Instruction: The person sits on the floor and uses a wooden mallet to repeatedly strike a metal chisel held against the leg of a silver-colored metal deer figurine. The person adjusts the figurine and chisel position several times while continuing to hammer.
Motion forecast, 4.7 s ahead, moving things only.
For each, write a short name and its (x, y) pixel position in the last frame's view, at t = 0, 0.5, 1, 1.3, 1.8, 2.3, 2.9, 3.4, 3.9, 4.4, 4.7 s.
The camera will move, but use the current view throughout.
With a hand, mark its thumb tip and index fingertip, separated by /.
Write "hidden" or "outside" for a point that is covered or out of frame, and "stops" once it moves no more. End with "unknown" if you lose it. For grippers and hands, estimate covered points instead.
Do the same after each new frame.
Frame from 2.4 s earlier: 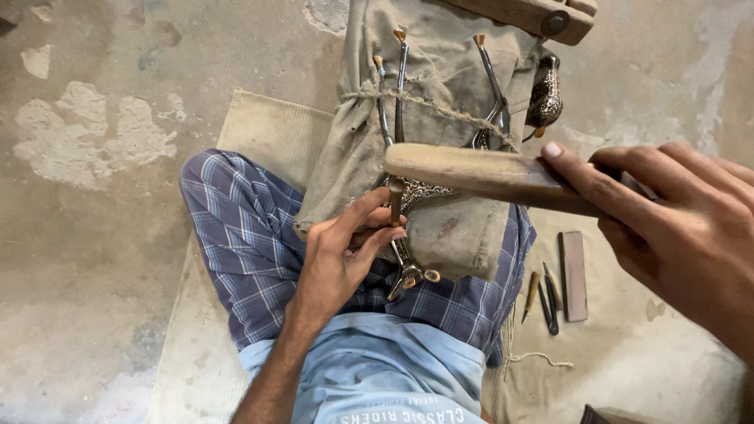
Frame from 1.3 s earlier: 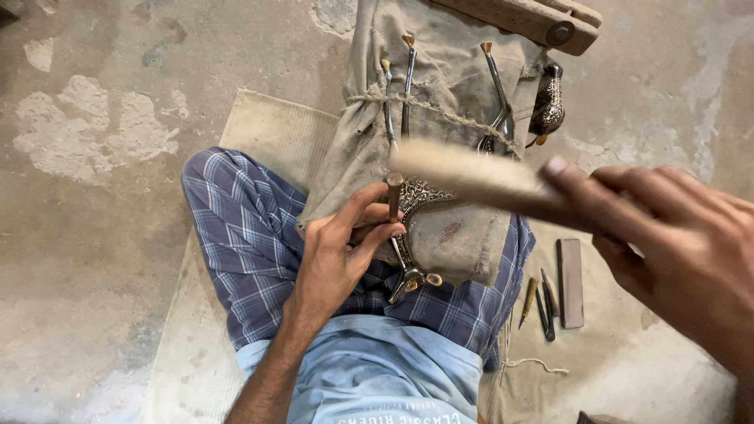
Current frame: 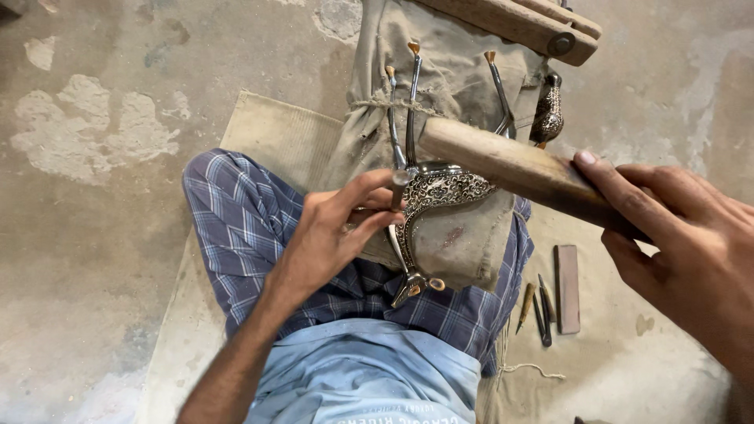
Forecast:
wooden mallet stick: (565, 188) (562, 196) (561, 190) (567, 187) (567, 185) (548, 197) (560, 192) (559, 192) (561, 189) (587, 194) (562, 191)
left hand: (395, 217)/(396, 171) (403, 228)/(413, 179) (403, 229)/(414, 180) (400, 227)/(410, 180) stops
right hand: (609, 228)/(584, 155) (601, 234)/(578, 169) (604, 224)/(579, 166) (602, 226)/(589, 152) (605, 228)/(592, 154) (602, 231)/(566, 174) (623, 216)/(582, 161) (624, 220)/(588, 168) (623, 219)/(582, 163) (623, 218)/(609, 154) (629, 212)/(597, 167)

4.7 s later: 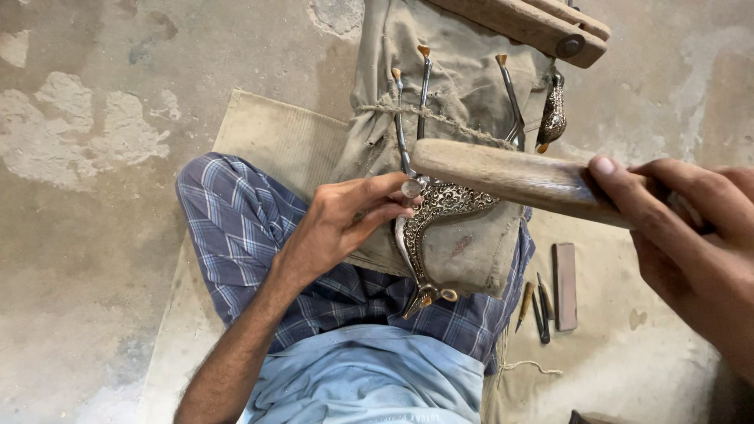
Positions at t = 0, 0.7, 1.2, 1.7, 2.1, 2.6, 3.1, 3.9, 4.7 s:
wooden mallet stick: (571, 190) (588, 181) (607, 176) (651, 168) (660, 176) (672, 170) (671, 168) (682, 173) (670, 198)
metal chisel: (410, 194) (405, 189) (408, 179) (418, 171) (426, 172) (431, 165) (431, 154) (428, 155) (422, 156)
left hand: (401, 214)/(410, 176) (395, 208)/(406, 168) (394, 203)/(410, 161) (404, 196)/(421, 146) (407, 201)/(429, 150) (411, 194)/(432, 144) (412, 184)/(431, 129) (416, 182)/(437, 132) (409, 186)/(427, 134)
right hand: (639, 211)/(609, 166) (632, 215)/(605, 165) (635, 219)/(616, 156) (638, 227)/(659, 148) (626, 231)/(656, 157) (611, 234)/(625, 159) (603, 225)/(594, 163) (586, 233)/(570, 168) (566, 243)/(562, 185)

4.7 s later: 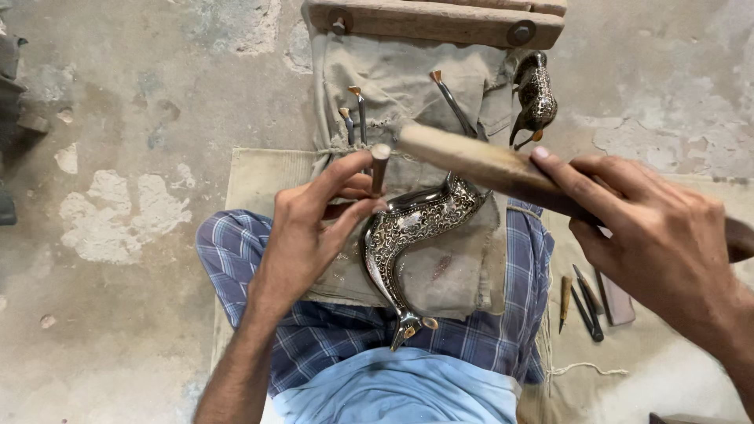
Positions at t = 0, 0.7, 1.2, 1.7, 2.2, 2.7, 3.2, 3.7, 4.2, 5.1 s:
wooden mallet stick: (548, 186) (553, 170) (545, 159) (572, 161) (591, 240) (603, 320) stops
metal chisel: (378, 172) (374, 157) (392, 162) (343, 173) (344, 296) (396, 279) (386, 285) (384, 257) (381, 64) outside
large engraved metal deer figurine: (418, 218) (418, 218) (418, 218) (418, 218) (418, 218) (418, 218) (418, 218) (457, 142) (483, 122) (707, 206)
twisted beige rope: (406, 154) (406, 154) (406, 154) (406, 154) (406, 154) (481, 85) (465, 90) (470, 79) (418, 74) outside
left hand: (375, 202)/(375, 150) (374, 187)/(372, 136) (388, 201)/(388, 146) (358, 188)/(348, 157) (367, 297)/(367, 285) (423, 269)/(427, 285) (415, 271)/(406, 299) (422, 251)/(413, 273) (386, 57)/(385, 58) outside
right hand: (571, 218)/(544, 159) (587, 210)/(554, 139) (586, 199)/(548, 138) (602, 207)/(593, 146) (566, 242)/(585, 223) (556, 162)/(555, 147) (551, 108)/(556, 103) (457, 253)/(421, 206) (498, 207)/(477, 191) outside

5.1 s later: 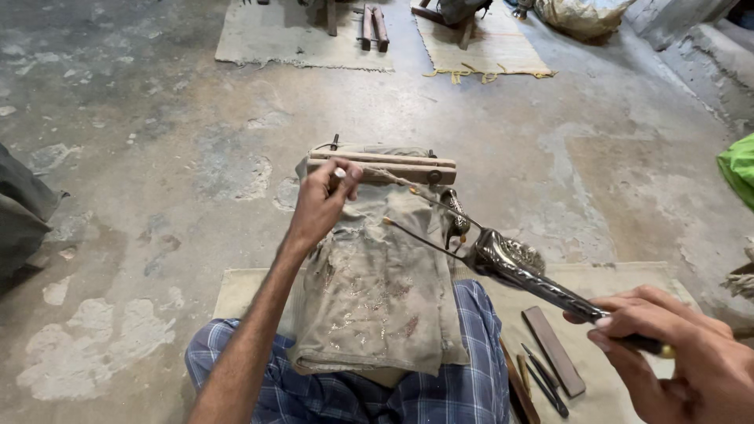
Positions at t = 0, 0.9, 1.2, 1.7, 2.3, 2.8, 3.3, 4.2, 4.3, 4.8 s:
metal chisel: (337, 177) (323, 182) (329, 226) (322, 238) (292, 244) (262, 240) (383, 404) (353, 346) (344, 314) (326, 287)
large engraved metal deer figurine: (507, 259) (412, 287) (396, 306) (378, 304) (373, 300) (373, 300) (378, 298) (394, 284) stops
twisted beige rope: (395, 179) (383, 207) (383, 230) (391, 236) (389, 249) (419, 272) (416, 273) (412, 293) (414, 290) (416, 288)
left hand: (355, 171)/(357, 176) (339, 181)/(336, 180) (338, 224)/(335, 226) (346, 237)/(343, 234) (326, 248)/(330, 243) (290, 236)/(285, 225) (411, 398)/(388, 389) (366, 351)/(368, 328) (352, 319)/(357, 307) (337, 287)/(337, 287)
right hand: (597, 326)/(610, 303) (474, 346)/(467, 340) (449, 399)/(453, 373) (414, 402)/(421, 368) (402, 264)/(405, 264) (548, 305)/(556, 323) (482, 287)/(478, 278) (509, 351)/(505, 353) (510, 350)/(508, 351) (481, 342)/(480, 338)

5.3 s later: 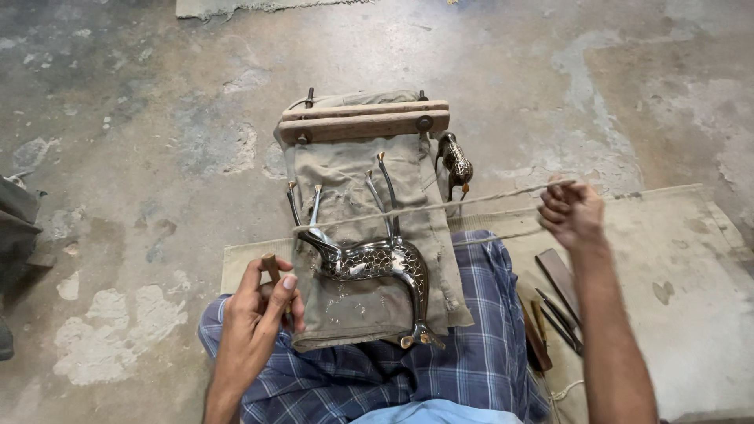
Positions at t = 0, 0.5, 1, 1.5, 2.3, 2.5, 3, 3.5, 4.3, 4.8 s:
wooden mallet stick: (533, 330) (533, 330) (533, 330) (533, 330) (513, 311) (531, 296) (564, 322) (549, 333) (524, 340) (519, 337)
metal chisel: (276, 278) (280, 294) (320, 306) (347, 285) (448, 312) (451, 315) (450, 315) (450, 317) stops
twisted beige rope: (430, 207) (416, 237) (407, 239) stops
left hand: (289, 279)/(291, 269) (295, 293)/(297, 284) (333, 312)/(337, 301) (362, 301)/(359, 256) (432, 335)/(456, 301) (431, 338)/(455, 305) (429, 332)/(451, 308) stops
right hand: (570, 182)/(568, 198) (497, 231)/(491, 234) (494, 282)/(487, 280) (519, 319)/(517, 306) (518, 344)/(536, 336) (536, 332)/(536, 334) (523, 350)/(534, 345) (514, 354)/(534, 341) (520, 365)/(536, 344) (520, 370)/(536, 349)

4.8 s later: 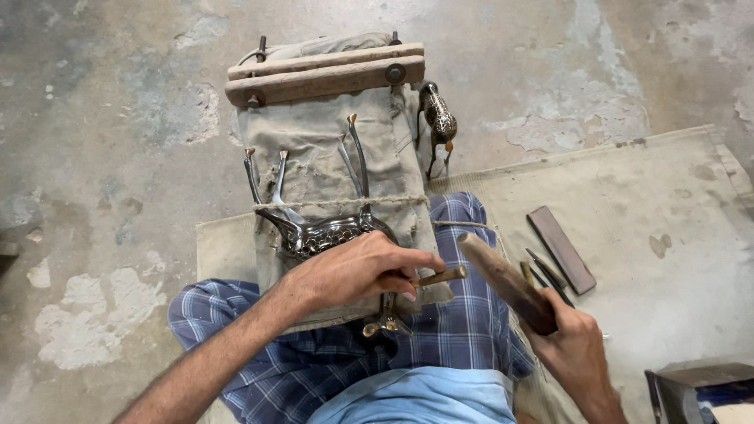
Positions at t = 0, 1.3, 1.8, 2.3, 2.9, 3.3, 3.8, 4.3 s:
wooden mallet stick: (515, 290) (525, 288) (528, 279) (527, 293) (541, 287) (521, 300) (578, 286) (536, 297)
right hand: (517, 321)/(535, 299) (529, 315)/(543, 284) (531, 317)/(546, 276) (533, 318)/(542, 285) (535, 321)/(542, 287) (536, 324)/(542, 281) (539, 321)/(555, 294) (533, 314)/(545, 279)

